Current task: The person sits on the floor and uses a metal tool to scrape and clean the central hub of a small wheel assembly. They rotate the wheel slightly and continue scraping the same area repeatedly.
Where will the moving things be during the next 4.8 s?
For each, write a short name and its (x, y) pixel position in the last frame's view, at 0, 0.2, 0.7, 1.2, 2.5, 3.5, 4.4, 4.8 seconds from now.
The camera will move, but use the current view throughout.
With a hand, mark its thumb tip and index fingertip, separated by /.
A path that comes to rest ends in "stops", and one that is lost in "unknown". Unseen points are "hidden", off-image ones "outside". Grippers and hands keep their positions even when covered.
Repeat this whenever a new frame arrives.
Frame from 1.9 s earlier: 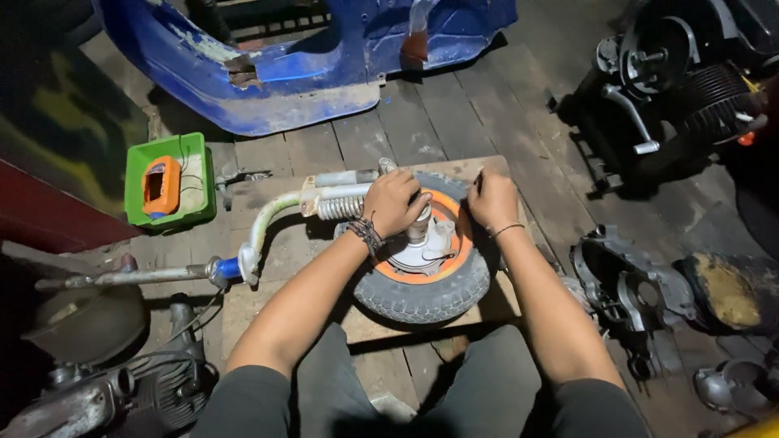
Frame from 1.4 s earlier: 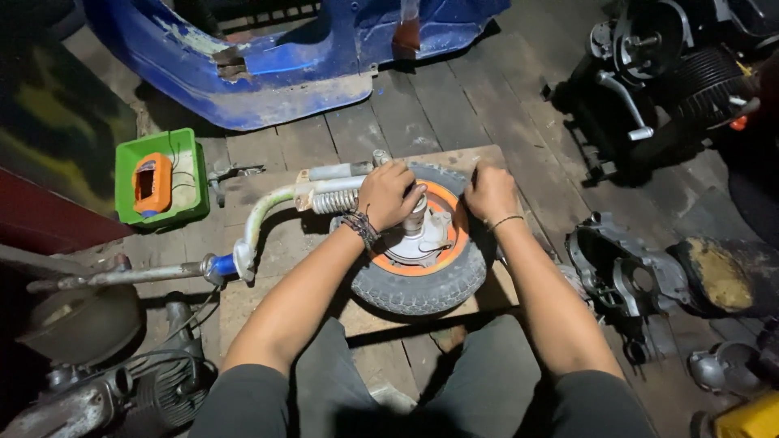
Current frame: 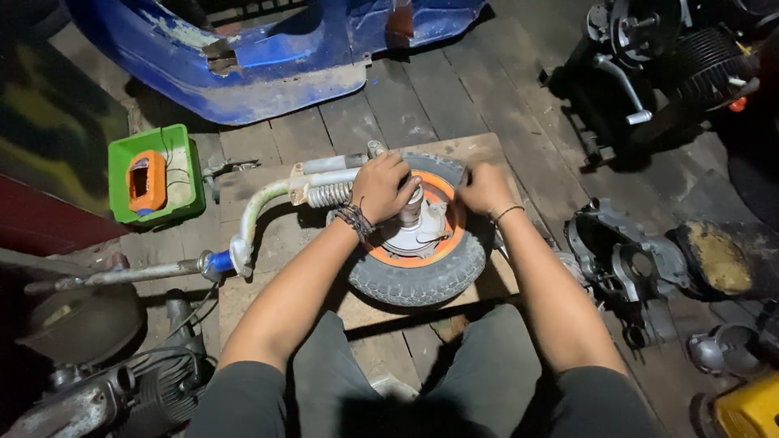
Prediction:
small metal scraping tool: (466, 178) (483, 163) (481, 169) (471, 167) (470, 171) (482, 156) (466, 161) (450, 170)
right hand: (463, 182)/(465, 184) (479, 169)/(483, 170) (473, 176)/(476, 176) (468, 179)/(476, 175) (468, 175)/(475, 175) (475, 160)/(480, 159) (460, 167)/(469, 163) (447, 173)/(454, 170)

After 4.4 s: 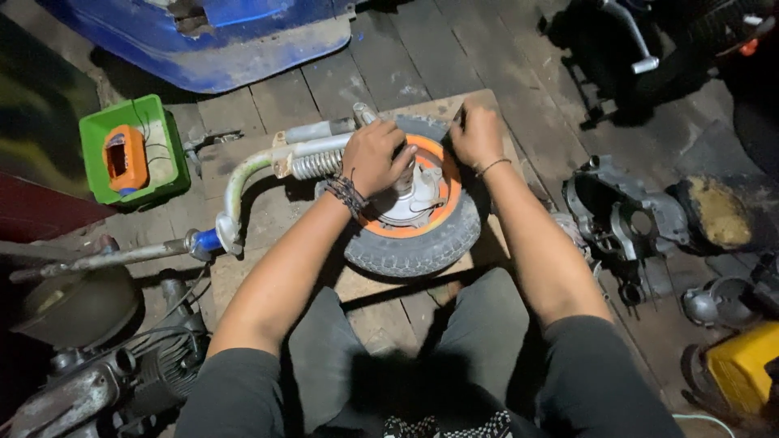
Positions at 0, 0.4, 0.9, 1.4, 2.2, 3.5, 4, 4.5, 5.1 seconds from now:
small metal scraping tool: (461, 119) (445, 130) (443, 130) (453, 128) (471, 128) (484, 131) (472, 142) (459, 159) (475, 140)
right hand: (455, 126)/(464, 122) (442, 133)/(449, 130) (438, 137)/(445, 131) (449, 137)/(456, 132) (465, 135)/(470, 133) (476, 139)/(484, 142) (467, 156)/(477, 154) (449, 177)/(461, 166) (475, 142)/(473, 153)

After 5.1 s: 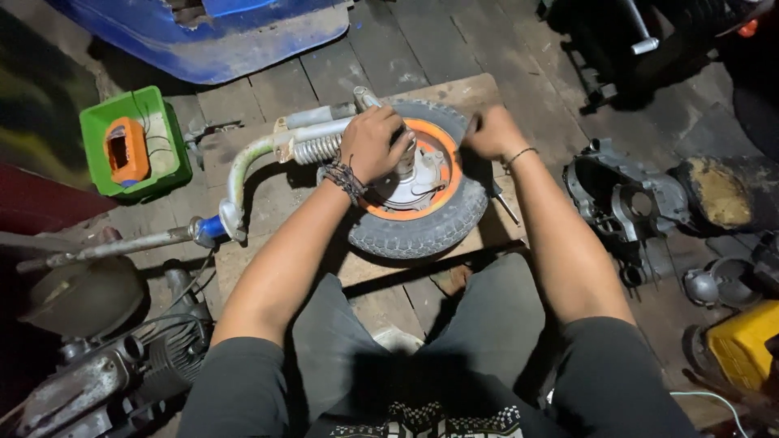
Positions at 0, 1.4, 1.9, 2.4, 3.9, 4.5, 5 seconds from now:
small metal scraping tool: (473, 124) (458, 117) (461, 125) (451, 130) hidden hidden (491, 95)
right hand: (473, 126)/(472, 137) (455, 127)/(462, 123) (460, 131)/(469, 123) (445, 139)/(452, 132) (450, 144)/(462, 137) (455, 130)/(463, 128) (481, 100)/(491, 98)

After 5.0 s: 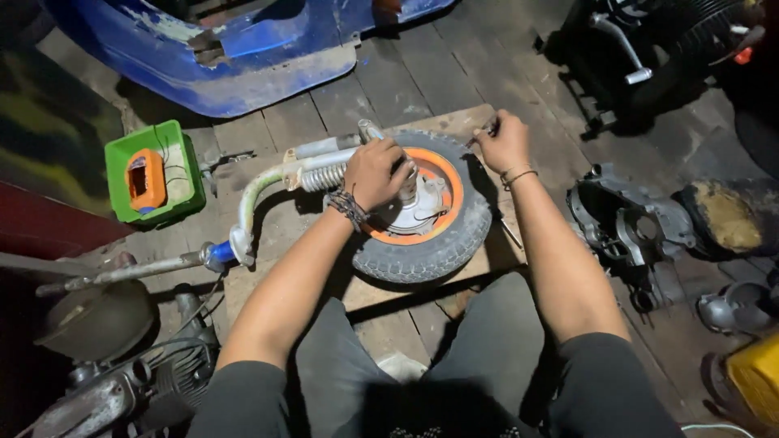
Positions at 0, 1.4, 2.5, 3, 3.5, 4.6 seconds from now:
small metal scraping tool: (489, 127) (447, 146) hidden (479, 144) (482, 143) (474, 149)
right hand: (480, 131)/(490, 129) (447, 153)/(454, 148) (456, 155)/(463, 150) (472, 155)/(478, 154) (478, 153)/(484, 151) (470, 159)/(479, 156)

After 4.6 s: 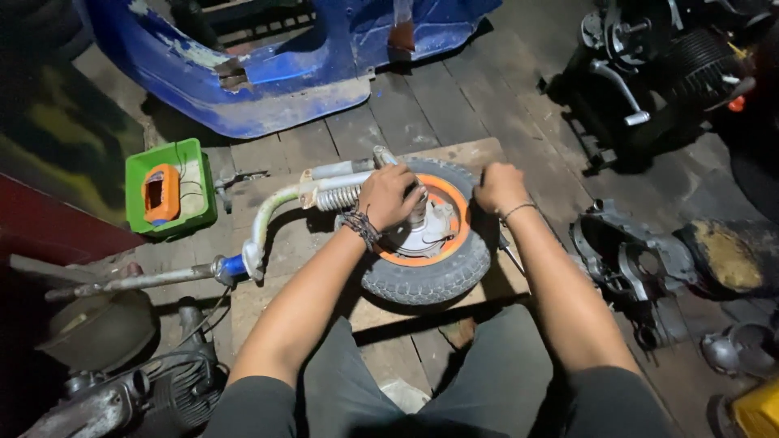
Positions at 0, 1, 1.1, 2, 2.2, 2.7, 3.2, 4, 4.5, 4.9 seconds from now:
small metal scraping tool: (482, 178) (478, 172) (466, 181) (471, 169) (472, 166) (483, 162) (494, 157) (465, 190) (449, 210) (449, 210)
right hand: (478, 187)/(487, 184) (475, 179)/(484, 174) (460, 193)/(467, 191) (455, 189)/(464, 187) (468, 171)/(474, 173) (461, 194)/(474, 180) (480, 163)/(495, 168) (453, 198)/(456, 190) (448, 213)/(456, 209) (452, 214)/(459, 208)

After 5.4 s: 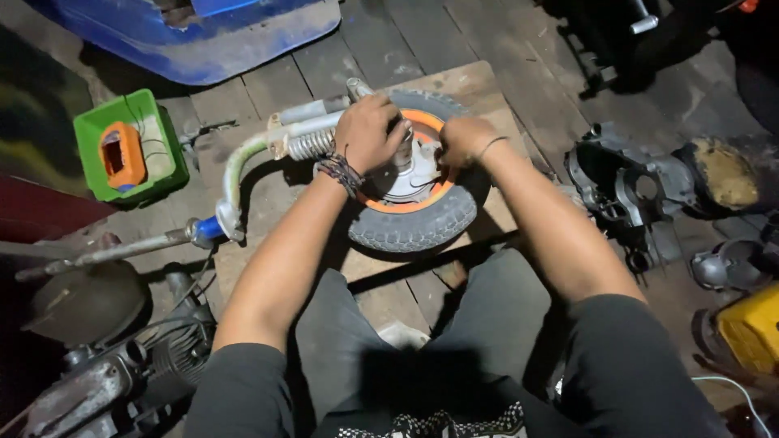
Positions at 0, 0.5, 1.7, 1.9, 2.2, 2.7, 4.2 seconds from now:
right hand: (442, 163)/(451, 151) (434, 152)/(443, 150) (439, 160)/(448, 150) (430, 133)/(439, 129) (441, 138)/(443, 133) (440, 141)/(445, 135) (438, 156)/(449, 155)

